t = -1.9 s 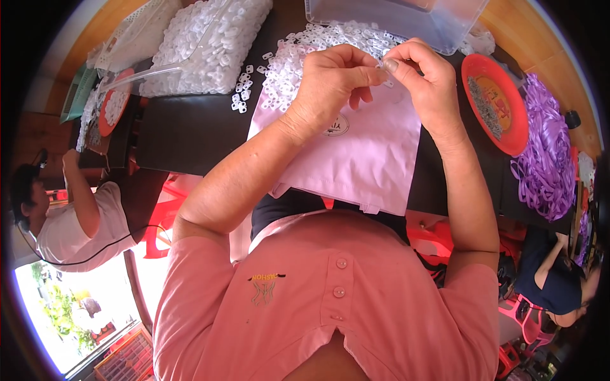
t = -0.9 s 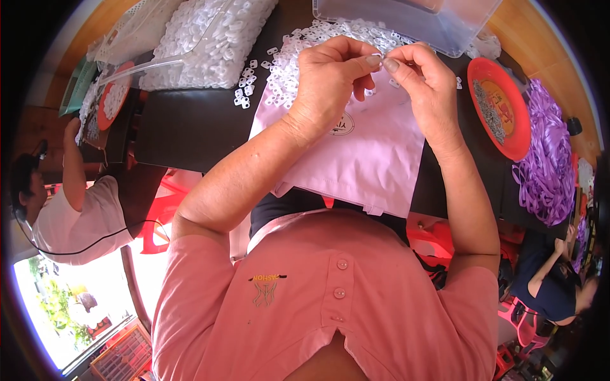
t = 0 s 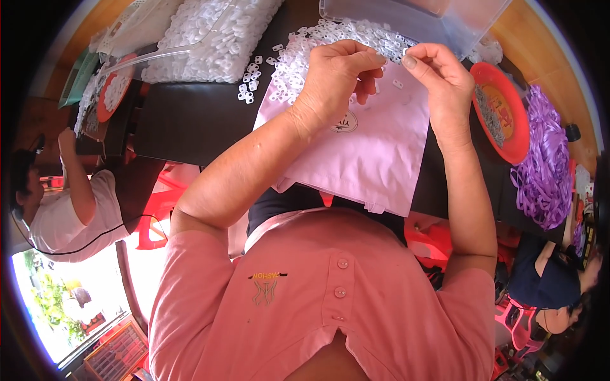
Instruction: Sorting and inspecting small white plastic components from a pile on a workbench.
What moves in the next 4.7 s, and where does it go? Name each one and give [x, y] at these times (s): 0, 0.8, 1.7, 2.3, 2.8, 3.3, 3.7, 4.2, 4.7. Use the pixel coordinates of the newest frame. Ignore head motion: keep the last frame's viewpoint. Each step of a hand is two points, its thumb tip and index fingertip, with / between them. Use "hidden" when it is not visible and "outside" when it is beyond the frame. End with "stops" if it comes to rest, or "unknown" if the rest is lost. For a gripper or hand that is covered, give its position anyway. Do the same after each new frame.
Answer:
white plastic cord-lock housing: [405, 55] [400, 54] [396, 64] [396, 73] [396, 76] [396, 83] [395, 85] [397, 75] [394, 75]
small white plastic insert: [385, 58] [383, 57] [390, 68] [390, 77] [391, 80] hidden hidden hidden hidden
left hand: [382, 57]/[379, 63] [383, 57]/[379, 62] [397, 79]/[393, 58] [403, 91]/[398, 67] [404, 96]/[398, 70] [406, 102]/[396, 80] [408, 108]/[400, 81] [408, 92]/[395, 70] [405, 94]/[395, 73]
right hand: [408, 59]/[409, 54] [402, 61]/[403, 46] [409, 65]/[403, 52] [406, 69]/[400, 78] [406, 71]/[401, 86] [407, 77]/[403, 93] [404, 79]/[399, 94] [411, 68]/[405, 85] [407, 70]/[397, 81]

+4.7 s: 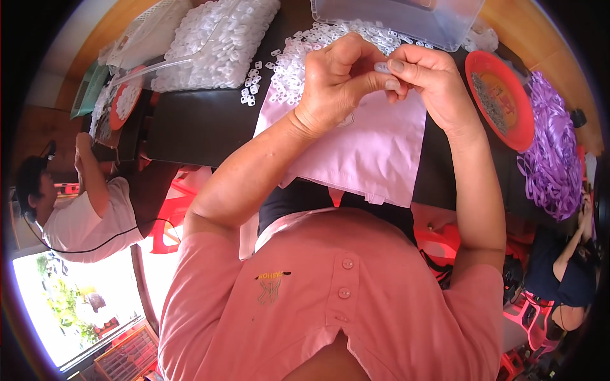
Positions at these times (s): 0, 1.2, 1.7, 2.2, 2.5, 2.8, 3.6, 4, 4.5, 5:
white plastic cord-lock housing: [382, 67] [396, 76] hidden hidden hidden hidden hidden hidden hidden hidden
small white plastic insert: hidden hidden hidden [398, 59] [386, 59] [378, 66] [357, 47] [367, 60] [375, 65] [372, 62]
left hand: [395, 85]/[382, 65] [322, 64]/[321, 57] [387, 75]/[389, 69] [386, 61]/[383, 64] [372, 52]/[377, 66] [366, 58]/[374, 70] [351, 49]/[354, 52] [361, 57]/[363, 59] [369, 64]/[372, 63] [366, 61]/[369, 58]
right hand: [393, 60]/[386, 73] [403, 78]/[402, 70] [413, 76]/[404, 69] [409, 65]/[403, 62] [390, 65]/[386, 53] [388, 66]/[383, 53] [406, 81]/[405, 75] [409, 91]/[407, 90] [407, 78]/[406, 76] [383, 66]/[380, 61]

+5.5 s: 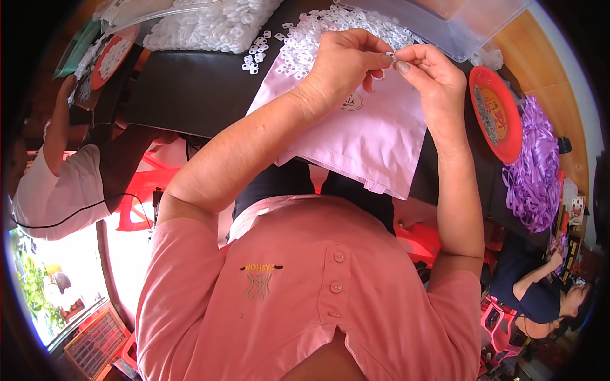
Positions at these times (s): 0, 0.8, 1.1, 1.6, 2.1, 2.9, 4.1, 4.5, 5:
small white plastic insert: [392, 56] [394, 59] [393, 61] [389, 60] [391, 65] [380, 67] [393, 88] stops
left hand: [389, 59]/[388, 56] [390, 63]/[389, 59] [390, 65]/[390, 61] [389, 65]/[387, 61] [389, 71]/[385, 69] [381, 70]/[377, 72] [390, 91]/[384, 90] stops
right hand: [401, 64]/[400, 57] [403, 69]/[404, 60] [403, 72]/[404, 61] [398, 67]/[401, 55] [401, 72]/[402, 65] [438, 63]/[439, 57] [381, 28]/[369, 18] [406, 49]/[401, 44] [399, 37]/[389, 29]

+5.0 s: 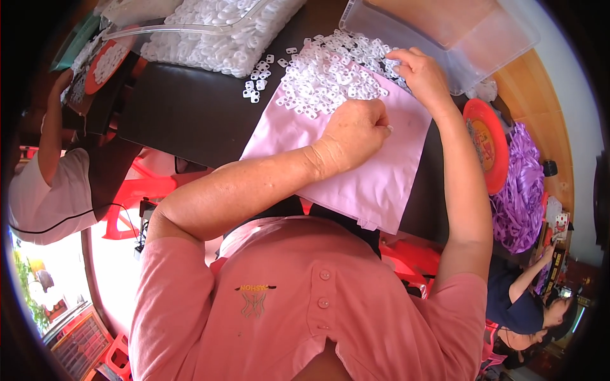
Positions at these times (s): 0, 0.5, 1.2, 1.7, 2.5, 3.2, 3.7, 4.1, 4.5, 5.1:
white plastic cord-lock housing: hidden hidden hidden hidden hidden hidden hidden hidden [400, 81] [413, 79]
small white plastic insert: [390, 129] [386, 145] [388, 129] [394, 126] [397, 110] [413, 159] [363, 48] [387, 48] [385, 58] [401, 78]
left hand: [386, 130]/[380, 129] [380, 148]/[374, 142] [383, 132]/[379, 127] [386, 130]/[386, 128] [392, 120]/[389, 113] [403, 160]/[408, 154] [366, 55]/[366, 61] [373, 39]/[380, 45] [380, 57]/[381, 62] [397, 78]/[393, 80]
right hand: [399, 67]/[390, 58] [399, 103]/[392, 96] [399, 90]/[392, 83] [396, 80]/[392, 76] [371, 73]/[368, 70] [354, 75]/[348, 73] [397, 67]/[389, 66] [385, 84]/[382, 74] [404, 84]/[405, 75] [419, 81]/[419, 67]

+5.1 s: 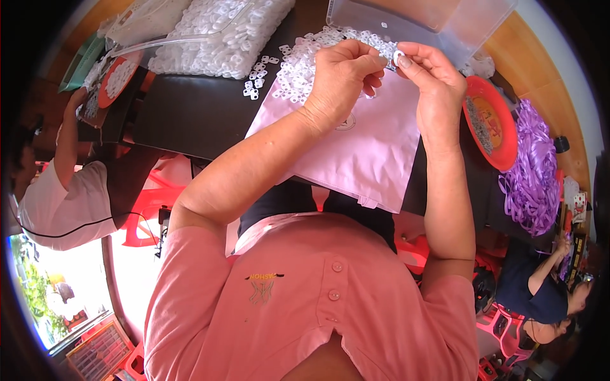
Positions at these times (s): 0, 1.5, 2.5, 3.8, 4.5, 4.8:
white plastic cord-lock housing: [398, 58] [399, 74] [403, 66] [398, 69] [402, 73] [404, 76]
small white plastic insert: [386, 59] [394, 76] [393, 65] [392, 71] [396, 75] [400, 80]
left hand: [382, 59]/[379, 63] [398, 83]/[398, 67] [390, 76]/[393, 57] [402, 81]/[401, 64] [403, 87]/[402, 66] [406, 91]/[407, 70]
right hand: [404, 59]/[402, 46] [406, 66]/[402, 79] [413, 62]/[404, 68] [407, 63]/[398, 76] [413, 71]/[402, 80] [416, 74]/[405, 83]

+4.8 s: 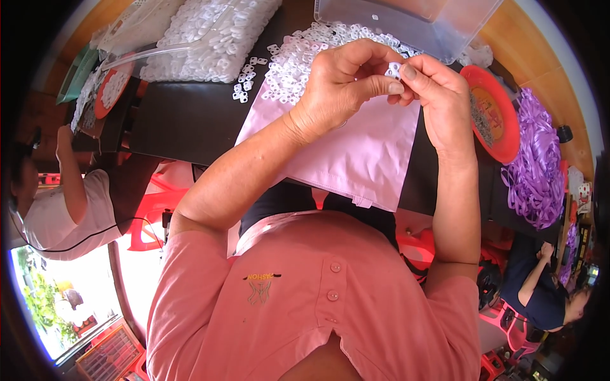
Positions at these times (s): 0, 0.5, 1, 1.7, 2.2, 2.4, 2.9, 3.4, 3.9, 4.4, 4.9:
white plastic cord-lock housing: [395, 70] [393, 77] [388, 83] [389, 75] [393, 56] [387, 20] outside hidden hidden hidden hidden
left hand: [397, 85]/[397, 63] [398, 97]/[398, 73] [400, 101]/[398, 84] [394, 90]/[393, 75] [398, 71]/[386, 58] [394, 35]/[374, 20] outside [335, 159]/[320, 139] [321, 163]/[315, 149] [327, 160]/[325, 148] [326, 158]/[317, 149]
right hand: [406, 67]/[396, 77] [405, 72]/[395, 83] [404, 79]/[392, 90] [400, 73]/[390, 81] [396, 69]/[390, 80] [387, 84]/[385, 87] [385, 87]/[383, 89] [387, 93]/[387, 91] outside [229, 10]/[209, 25] outside

